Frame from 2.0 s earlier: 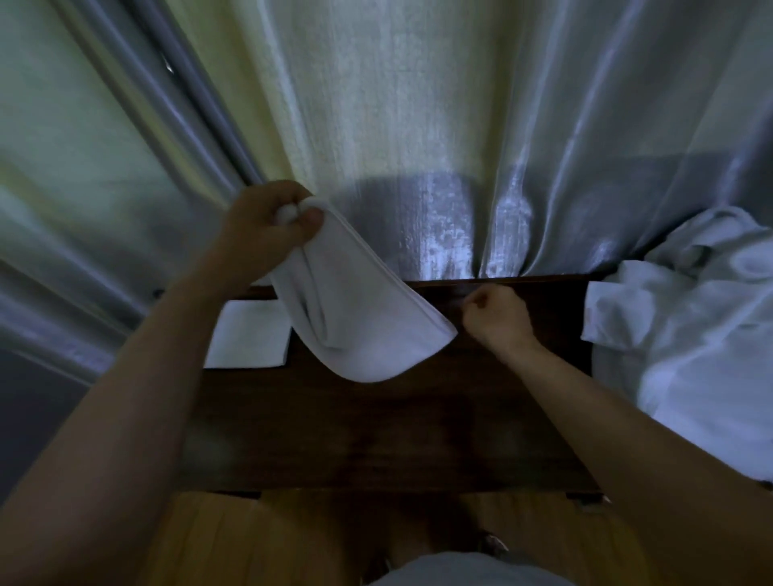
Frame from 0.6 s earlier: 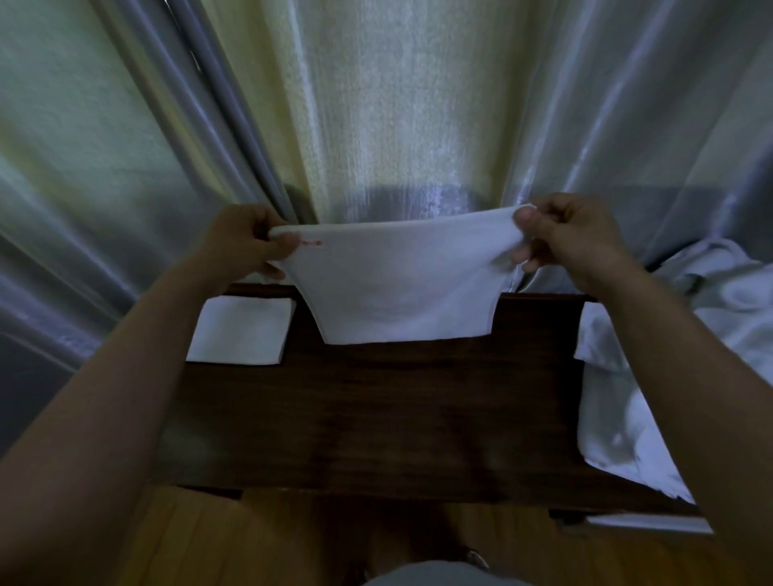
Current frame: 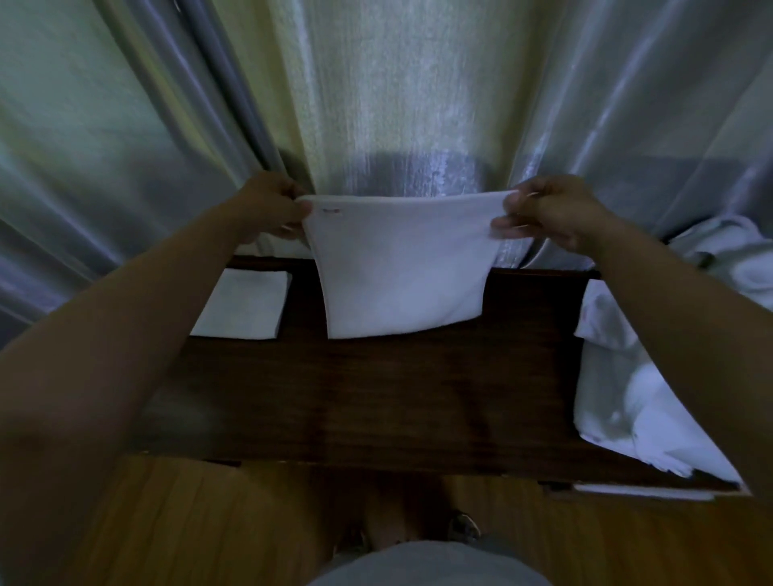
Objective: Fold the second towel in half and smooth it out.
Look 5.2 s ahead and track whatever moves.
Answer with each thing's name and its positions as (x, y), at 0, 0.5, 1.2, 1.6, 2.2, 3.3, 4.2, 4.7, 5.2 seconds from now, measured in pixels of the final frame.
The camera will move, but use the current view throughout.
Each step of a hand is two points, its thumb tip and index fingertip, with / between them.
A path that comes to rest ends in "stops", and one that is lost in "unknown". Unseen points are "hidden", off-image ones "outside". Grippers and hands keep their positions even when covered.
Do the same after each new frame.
white towel with red mark: (405, 260) (392, 324) (377, 388) (389, 355) (394, 356) (389, 358) stops
left hand: (310, 208)/(306, 208) (292, 321)/(297, 318) (280, 402)/(289, 401) (321, 307)/(317, 301) (329, 308)/(314, 303) (310, 359)/(299, 347) (360, 339)/(356, 306) (347, 325)/(345, 315) (347, 329)/(344, 318)
right hand: (507, 204)/(508, 202) (498, 327)/(495, 327) (468, 418)/(464, 422) (468, 331)/(467, 336) (466, 331)/(477, 331) (464, 395)/(481, 387) (439, 363)/(455, 334) (441, 344)/(457, 336) (459, 345)/(463, 343)

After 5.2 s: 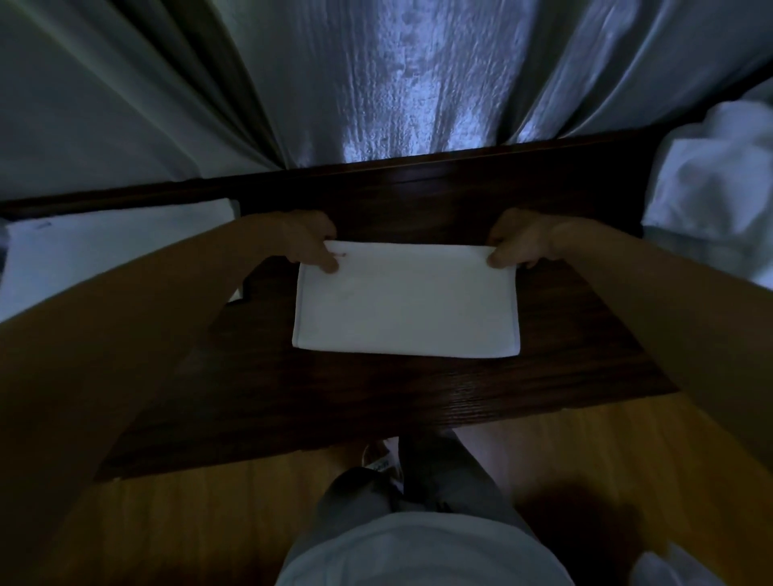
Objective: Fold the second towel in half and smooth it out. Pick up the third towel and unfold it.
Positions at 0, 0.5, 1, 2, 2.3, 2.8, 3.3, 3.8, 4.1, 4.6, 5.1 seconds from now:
white towel with red mark: (407, 300) (380, 274) (256, 258) outside (26, 286) (116, 263) (123, 264) (121, 258) (128, 263) (120, 263) (50, 282)
left hand: (338, 268)/(331, 253) (282, 265)/(261, 255) (86, 244)/(44, 232) outside outside outside (8, 222)/outside (130, 263)/(113, 219) (94, 282)/(52, 225) (89, 274)/(45, 220) outside
right hand: (492, 263)/(494, 257) (506, 244)/(495, 238) (450, 166)/(432, 167) (148, 214)/(107, 206) (147, 231)/(113, 222) (191, 206)/(205, 208) (205, 203)/(211, 211) (125, 279)/(119, 229) (165, 265)/(162, 215) (149, 274)/(158, 210) (43, 221)/(53, 165)

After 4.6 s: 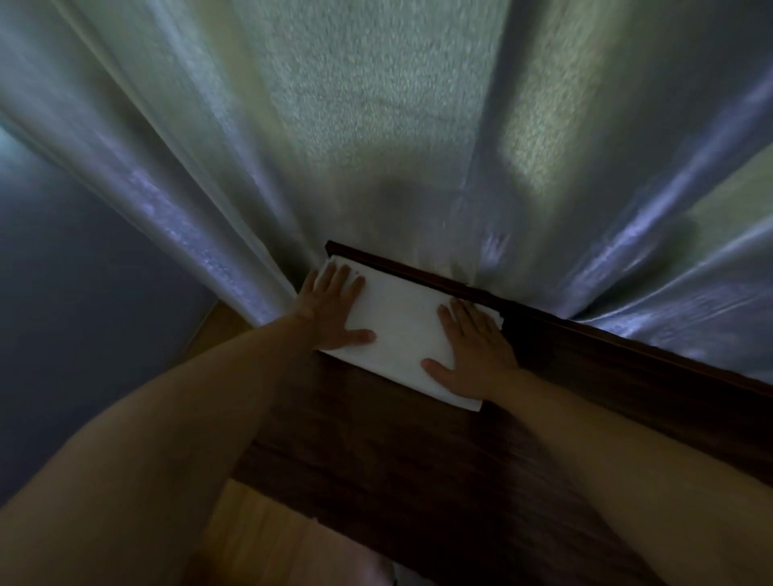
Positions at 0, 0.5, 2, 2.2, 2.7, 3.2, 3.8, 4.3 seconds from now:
white towel with red mark: (399, 332) (418, 366) stops
left hand: (375, 332)/(359, 272) (410, 319)/(399, 265) outside outside outside outside unknown
right hand: (423, 358)/(445, 304) (460, 340)/(472, 291) unknown

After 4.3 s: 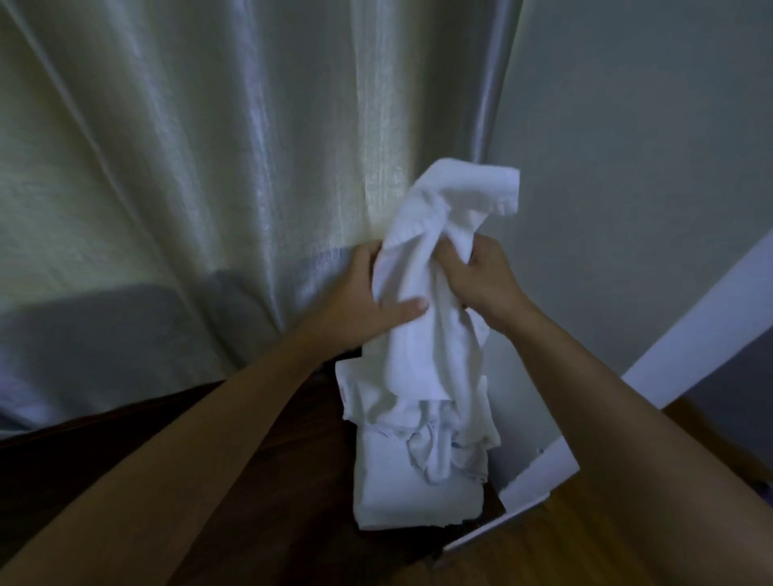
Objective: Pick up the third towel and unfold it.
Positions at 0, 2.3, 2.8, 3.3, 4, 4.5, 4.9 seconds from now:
white towel with dark mark: (429, 284) outside outside outside outside outside outside
right hand: (437, 236)/(433, 259) outside/(2, 237) outside outside outside/(3, 328) outside outside

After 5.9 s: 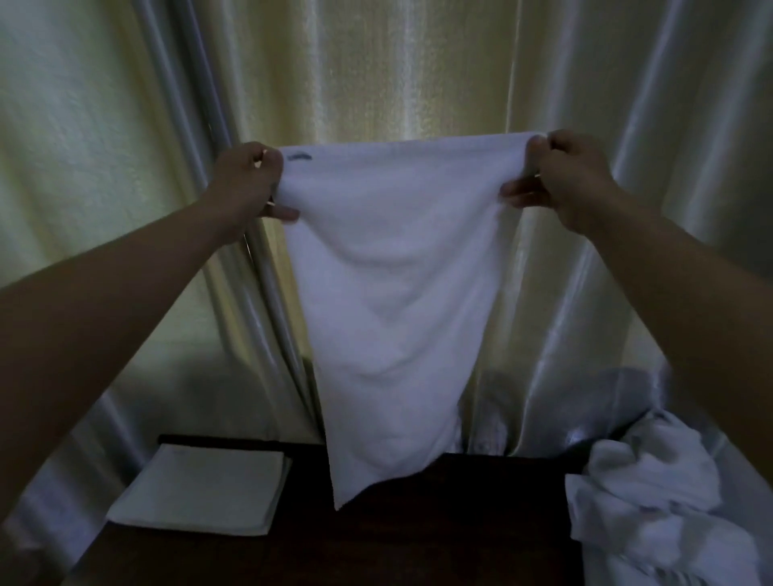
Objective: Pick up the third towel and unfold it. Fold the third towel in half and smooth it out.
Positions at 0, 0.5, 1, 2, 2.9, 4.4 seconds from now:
white towel with dark mark: (393, 302) (384, 360) outside (386, 568) (386, 563) (390, 488)
left hand: (281, 149)/(284, 173) (257, 260)/(270, 279) (220, 530)/(239, 535) (316, 480)/(316, 488) (318, 481)/(319, 478) (279, 434)/(287, 422)
right hand: (534, 137)/(522, 154) (528, 252)/(520, 274) (550, 502)/(556, 539) (453, 472)/(456, 483) (451, 479)/(449, 484) (493, 424)/(492, 413)

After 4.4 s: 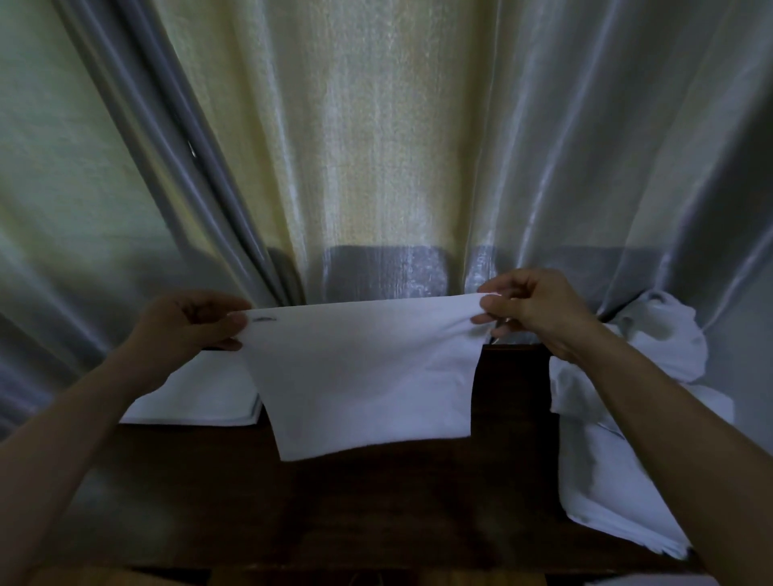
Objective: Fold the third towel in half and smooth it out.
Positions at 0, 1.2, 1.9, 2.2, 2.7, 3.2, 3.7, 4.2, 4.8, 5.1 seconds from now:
white towel with dark mark: (368, 372) (377, 472) (374, 464) (376, 442) stops
left hand: (238, 322)/(247, 310) (263, 533)/(271, 529) (268, 463)/(272, 461) (298, 397)/(296, 394) (307, 405)/(299, 414) (368, 420)/(369, 399) (356, 436)/(346, 399) (377, 463)/(368, 421) (320, 430)/(314, 398) (313, 408)/(310, 394)
right hand: (483, 303)/(482, 293) (480, 512)/(472, 513) (468, 461)/(463, 457) (452, 404)/(454, 407) (446, 409)/(447, 406) (388, 425)/(391, 401) (417, 432)/(422, 401) (382, 458)/(388, 417) (432, 422)/(433, 401) (446, 414)/(448, 402)

